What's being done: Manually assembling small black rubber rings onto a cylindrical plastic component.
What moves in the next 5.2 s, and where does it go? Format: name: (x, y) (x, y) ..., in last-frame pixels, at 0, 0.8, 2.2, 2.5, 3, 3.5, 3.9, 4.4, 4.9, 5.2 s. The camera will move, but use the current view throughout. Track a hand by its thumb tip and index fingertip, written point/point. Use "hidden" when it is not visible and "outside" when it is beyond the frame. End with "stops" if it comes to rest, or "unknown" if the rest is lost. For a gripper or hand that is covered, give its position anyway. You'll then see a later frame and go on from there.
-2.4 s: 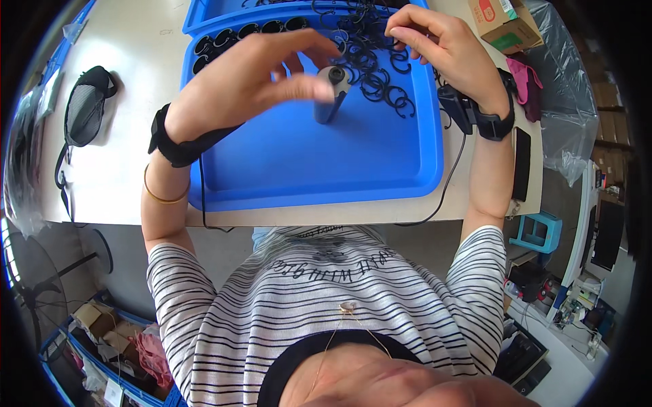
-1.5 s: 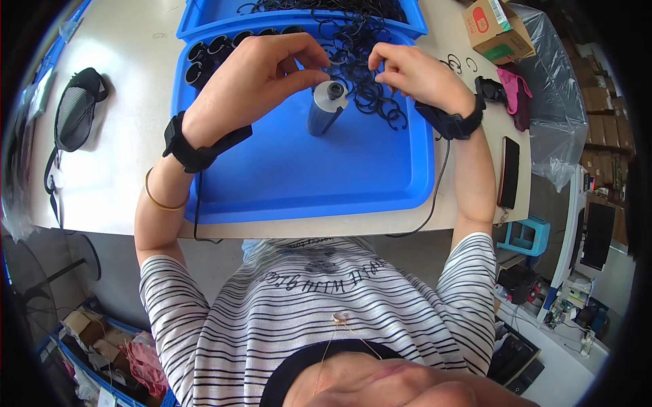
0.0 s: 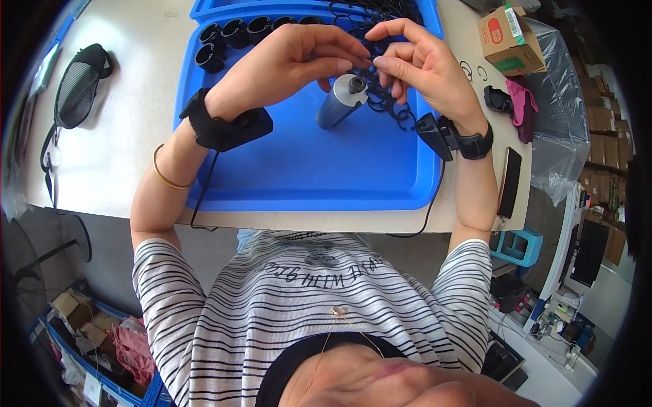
black C-shaped ring: hidden hidden (359, 76) (350, 75) (346, 88) (343, 90) (326, 125) stops
black C-shaped ring: hidden hidden hidden hidden hidden hidden (407, 76) (404, 75) (404, 77) (408, 55)
left hand: (342, 66)/(361, 55) (323, 67)/(335, 56) (335, 111)/(360, 69) (357, 91)/(367, 48) (335, 110)/(360, 67) (335, 116)/(361, 65) (350, 98)/(360, 48) (350, 93)/(356, 60) (350, 90)/(355, 59) (344, 64)/(352, 37)
right hand: (377, 60)/(366, 39) (390, 55)/(376, 32) (388, 74)/(384, 60) (395, 71)/(390, 56) (392, 68)/(385, 54) (389, 67)/(383, 54) (405, 62)/(406, 51) (406, 76)/(406, 61) (405, 74)/(411, 64) (410, 50)/(410, 44)

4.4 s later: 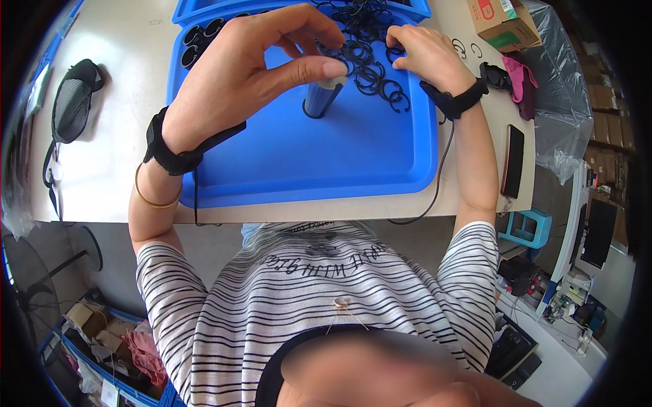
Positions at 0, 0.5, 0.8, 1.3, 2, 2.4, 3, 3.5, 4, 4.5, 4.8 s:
black C-shaped ring: (395, 57) (395, 59) (391, 35) (357, 74) (353, 48) (346, 62) (329, 72) (326, 75) (315, 116) stops
left hand: (329, 78)/(335, 44) (329, 75)/(333, 44) (320, 49)/(326, 22) (327, 71)/(341, 41) (310, 48)/(335, 37) (335, 85)/(364, 37) (328, 99)/(359, 28) (324, 99)/(352, 30) (366, 89)/(368, 17) (361, 83)/(374, 5) (324, 107)/(349, 33)
right hand: (397, 58)/(395, 43) (396, 57)/(400, 45) (393, 29)/(393, 23) (390, 39)/(376, 24) (369, 48)/(358, 65) (372, 47)/(363, 63) (378, 46)/(372, 49) (375, 50)/(370, 52) (391, 26)/(391, 23) (366, 90)/(376, 67) (370, 80)/(377, 65)

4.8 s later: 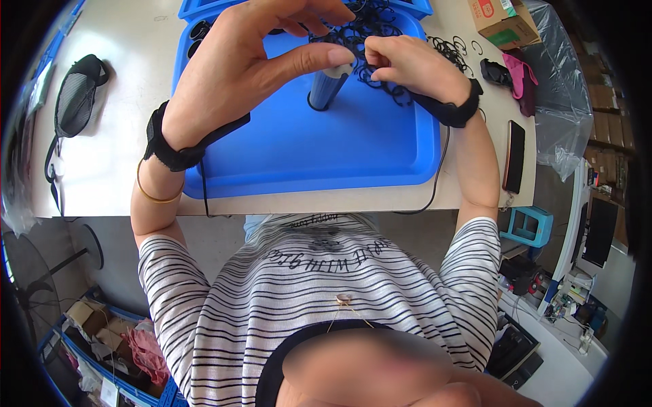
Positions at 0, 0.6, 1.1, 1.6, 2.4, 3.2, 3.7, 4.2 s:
black C-shaped ring: (371, 67) (360, 50) (344, 47) (336, 43) (338, 61) (329, 65) stops
left hand: (330, 92)/(354, 22) (338, 68)/(356, 18) (342, 27)/outside (338, 17)/outside (355, 87)/outside (336, 93)/(365, 8) (353, 92)/outside (332, 86)/(359, 16)
right hand: (373, 75)/(379, 61) (378, 60)/(367, 37) (412, 17)/(398, 3) (379, 46)/(365, 40) (400, 36)/(384, 34) unknown

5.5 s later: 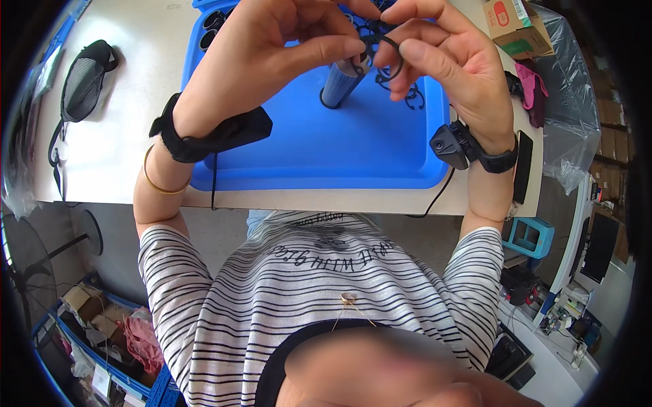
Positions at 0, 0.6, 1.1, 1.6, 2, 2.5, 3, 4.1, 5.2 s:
black C-shaped ring: (385, 58) (376, 38) (375, 76) (363, 54) (350, 61) (346, 64) (332, 105) hidden hidden
black C-shaped ring: hidden hidden hidden hidden hidden hidden (380, 67) (365, 68) hidden
left hand: (349, 55)/(375, 14) (357, 35)/(363, 14) (358, 52)/(349, 61) (378, 82)/(382, 27) (350, 84)/(374, 5) (346, 84)/(372, 10) (367, 88)/(375, 10) (355, 58)/(371, 23) (360, 53)/(402, 7)
right hand: (413, 39)/(388, 17) (401, 43)/(388, 43) (384, 56)/(378, 59) (398, 45)/(386, 44) (394, 53)/(400, 39) (386, 81)/(399, 61) (385, 66)/(392, 59) (403, 72)/(394, 50) (396, 53)/(389, 44)

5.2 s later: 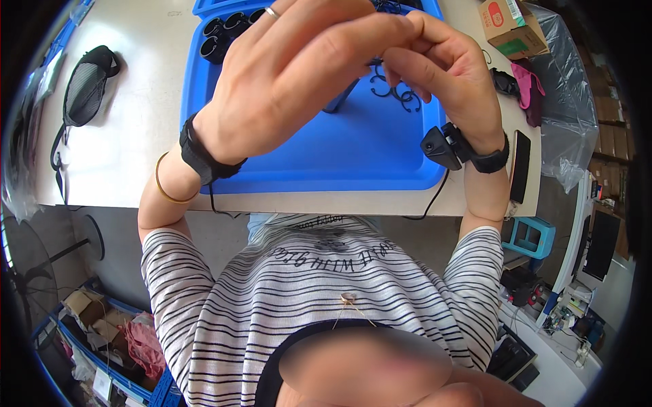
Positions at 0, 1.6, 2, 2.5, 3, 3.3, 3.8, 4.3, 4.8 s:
black C-shaped ring: hidden (337, 68) (332, 84) (324, 108) stops
black C-shaped ring: hidden hidden hidden (398, 90) (398, 90) (403, 89) (409, 90) (401, 54) (352, 54)
left hand: (355, 57)/(395, 10) (336, 80)/(359, 22) unknown
right hand: (391, 56)/(384, 47) (411, 53)/(392, 39) (396, 46)/(382, 37) (416, 53)/(405, 38) (394, 75)/(393, 52) (405, 94)/(406, 67) (407, 88)/(420, 77) (408, 46)/(410, 36) (413, 21)/(409, 12)

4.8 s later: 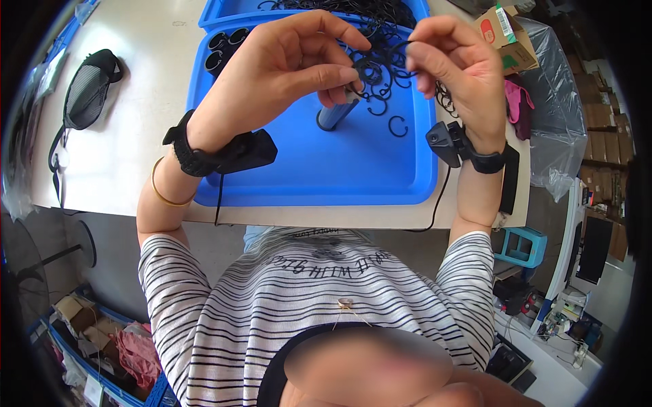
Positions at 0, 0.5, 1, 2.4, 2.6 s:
black C-shaped ring: (363, 81) (370, 72) (379, 85) (352, 86) (346, 89)
left hand: (350, 72)/(362, 49) (342, 63)/(356, 42) (346, 84)/(359, 77) (346, 113)/(373, 60) (341, 111)/(367, 56)
right hand: (412, 47)/(408, 39) (389, 74)/(384, 67) (385, 77)/(379, 78) (403, 61)/(400, 62) (401, 63)/(398, 64)

